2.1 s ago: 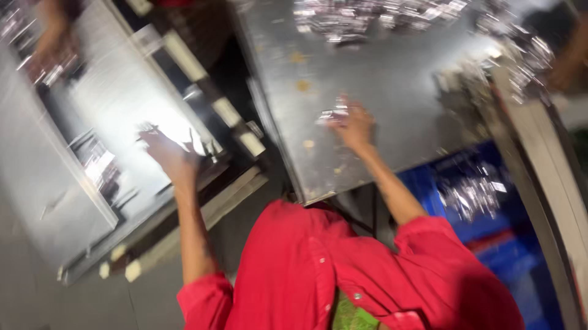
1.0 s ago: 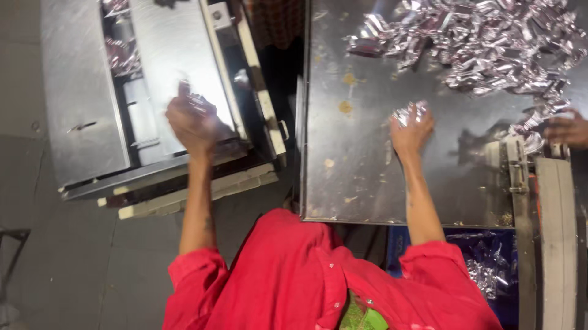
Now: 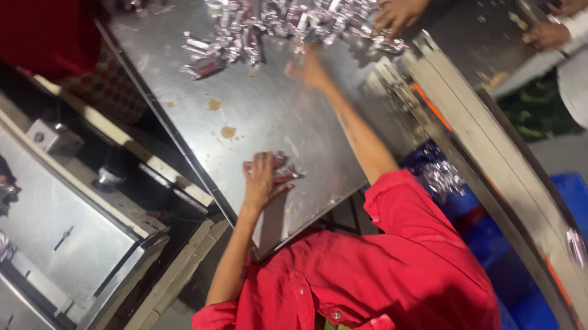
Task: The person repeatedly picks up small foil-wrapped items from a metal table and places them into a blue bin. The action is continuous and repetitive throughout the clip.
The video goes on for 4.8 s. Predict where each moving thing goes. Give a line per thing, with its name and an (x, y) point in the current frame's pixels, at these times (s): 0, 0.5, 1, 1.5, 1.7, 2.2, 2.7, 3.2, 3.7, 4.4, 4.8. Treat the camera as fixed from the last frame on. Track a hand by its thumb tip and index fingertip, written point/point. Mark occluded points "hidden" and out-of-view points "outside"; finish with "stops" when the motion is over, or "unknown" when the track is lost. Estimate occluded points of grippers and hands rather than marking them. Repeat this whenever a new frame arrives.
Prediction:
bunch of foil packets: (276, 169) (262, 177) (253, 176) outside outside hidden hidden hidden hidden hidden hidden
bunch of foil packets: hidden (277, 55) (318, 137) (335, 142) (338, 141) (282, 140) (263, 153) (79, 210) outside hidden hidden
bunch of foil packets: hidden hidden hidden hidden hidden (282, 55) (274, 96) (323, 129) (315, 134) (285, 143) (280, 163)
left hand: (291, 186)/(269, 152) (282, 184)/(263, 156) (270, 188)/(262, 162) outside (84, 176)/(30, 181) (311, 154)/(292, 125) (290, 168)/(284, 151) (110, 196)/(104, 187) (61, 222)/outside (292, 166)/(284, 134) (290, 172)/(275, 150)
right hand: (276, 57)/(282, 31) (266, 55)/(269, 51) (317, 138)/(320, 120) (330, 147)/(341, 124) (332, 147)/(340, 131) (264, 54)/(273, 29) (261, 100)/(263, 85) (315, 137)/(317, 121) (306, 140)/(306, 125) (271, 37)/outside (259, 95)/(274, 74)

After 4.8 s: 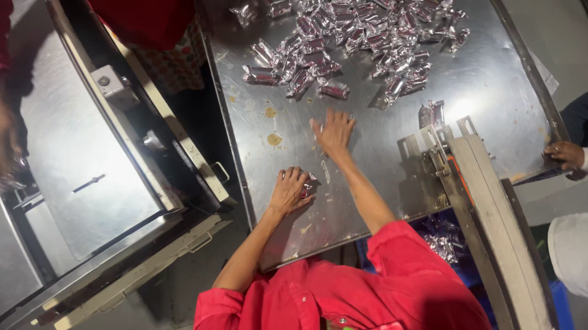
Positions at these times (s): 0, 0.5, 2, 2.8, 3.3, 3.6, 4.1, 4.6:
bunch of foil packets: (306, 186) (74, 178) hidden hidden hidden hidden hidden hidden
bunch of foil packets: hidden (337, 172) (279, 197) (11, 178) (11, 178) (11, 178) (11, 178) hidden
bunch of foil packets: hidden hidden (325, 131) (313, 166) (283, 170) (279, 185) (136, 176) (25, 214)
bunch of foil packets: hidden hidden hidden hidden (324, 99) (288, 83) (342, 175) (332, 180)
left hand: (312, 198)/(306, 173) (101, 165)/(56, 168) (282, 208)/(287, 179) (201, 178)/(170, 150) (298, 197)/(298, 162) (270, 206)/(287, 171) (152, 176)/(122, 166) (97, 169)/(38, 175)
right hand: (310, 119)/(329, 107) (332, 177)/(346, 156) (317, 138)/(326, 117) (305, 175)/(326, 149) (304, 87)/(334, 72) (267, 86)/(275, 66) (337, 183)/(345, 170) (324, 179)/(341, 169)

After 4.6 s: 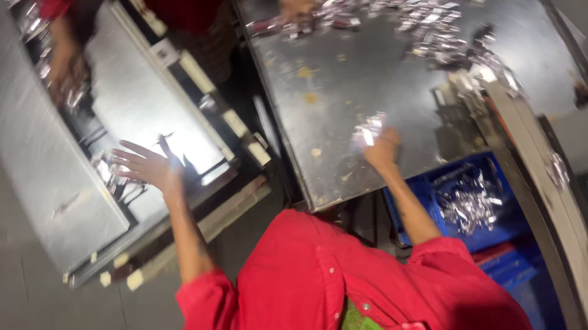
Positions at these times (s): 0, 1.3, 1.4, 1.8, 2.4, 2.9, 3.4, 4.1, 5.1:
bunch of foil packets: (369, 130) (232, 123) (193, 135) (112, 165) (85, 110) (85, 110) (85, 110) hidden hidden
bunch of foil packets: hidden (364, 103) (358, 112) (358, 117) (333, 145) (202, 129) (99, 145) hidden hidden
bunch of foil packets: hidden hidden hidden hidden hidden (351, 41) (345, 115) (338, 163) (127, 176)
bunch of foil packets: hidden hidden hidden hidden hidden hidden hidden (384, 101) (348, 133)
left hand: (165, 133)/(120, 141) (243, 141)/(203, 123) (209, 146)/(163, 133) (151, 142)/(102, 153) (330, 156)/(334, 125) (216, 122)/(190, 123) (192, 130)/(146, 118) (334, 179)/(330, 145) (316, 152)/(304, 111)
right hand: (359, 136)/(375, 126) (342, 123)/(348, 108) (338, 134)/(344, 118) (337, 138)/(351, 110) (360, 114)/(368, 86) (338, 47)/(347, 28) (339, 129)/(344, 102) (368, 109)/(375, 78) (338, 138)/(353, 115)

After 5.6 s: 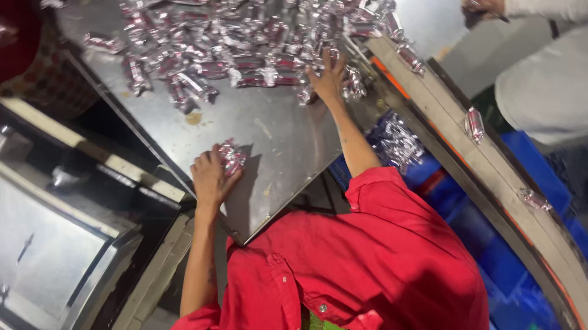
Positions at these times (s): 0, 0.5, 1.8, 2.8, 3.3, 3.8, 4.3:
bunch of foil packets: (230, 158) outside hidden hidden hidden hidden hidden
bunch of foil packets: (326, 73) (295, 108) (36, 254) hidden hidden hidden hidden
bunch of foil packets: hidden hidden (314, 70) (265, 153) (169, 195) outside outside
bunch of foil packets: hidden hidden hidden hidden hidden (330, 86) (280, 114)
left hand: (239, 171)/(213, 144) outside (66, 237)/(18, 254) (266, 172)/(259, 138) (171, 193)/(148, 170) outside (149, 191)/(91, 184)
right hand: (304, 68)/(327, 46) (284, 123)/(289, 101) (302, 69)/(308, 41) (307, 108)/(315, 80) (253, 48)/(269, 13) (324, 91)/(334, 56) (282, 131)/(287, 105)

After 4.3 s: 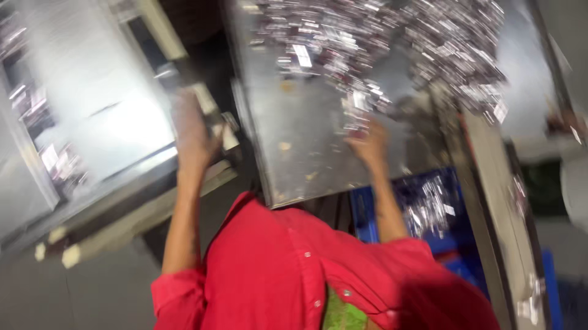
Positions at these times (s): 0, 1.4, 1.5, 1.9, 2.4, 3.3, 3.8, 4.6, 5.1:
bunch of foil packets: (356, 124) (41, 137) (43, 140) (17, 114) hidden hidden hidden hidden hidden
bunch of foil packets: hidden (420, 95) (409, 86) (290, 93) (371, 147) (271, 124) (281, 122) (392, 164) (373, 153)
bunch of foil packets: hidden hidden hidden hidden hidden hidden hidden (286, 51) (134, 36)
left hand: (222, 127)/(186, 96) (79, 117)/(6, 123) (87, 115)/(21, 125) (235, 112)/(191, 87) (32, 37)/outside (79, 140)/(56, 112) (46, 178)/(3, 165) (293, 59)/(284, 32) (149, 68)/(128, 37)
right hand: (346, 140)/(362, 120) (403, 86)/(433, 86) (392, 82)/(415, 78) (290, 95)/(290, 85) (364, 148)/(367, 141) (260, 138)/(276, 118) (263, 139)/(289, 109) (376, 169)/(399, 157) (360, 158)/(388, 144)

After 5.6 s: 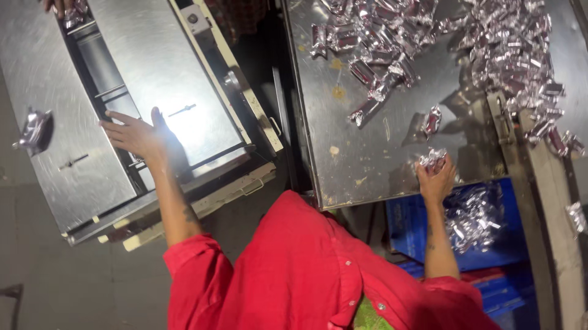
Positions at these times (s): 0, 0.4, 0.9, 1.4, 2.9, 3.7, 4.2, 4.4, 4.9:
bunch of foil packets: (431, 161) (432, 157) (427, 162) (414, 165) (428, 157) (412, 167) (414, 166) (417, 165) (423, 158)
bunch of foil packets: (166, 81) (120, 108) (120, 108) hidden hidden hidden hidden hidden hidden
bunch of foil packets: hidden hidden hidden hidden hidden (356, 35) (367, 32) (381, 28) (246, 49)
left hand: (153, 102)/(102, 110) (19, 103)/outside (247, 96)/(236, 80) (348, 88)/(358, 71) (156, 103)/(108, 115) (359, 57)/(369, 26) (384, 43)/(371, 30) (398, 37)/(375, 15) (243, 72)/(236, 45)
right hand: (416, 164)/(447, 152) (413, 158)/(445, 145) (409, 166)/(440, 155) (399, 171)/(429, 158) (409, 159)/(441, 147) (398, 171)/(428, 159) (399, 170)/(430, 158) (403, 169)/(434, 156) (406, 162)/(438, 151)

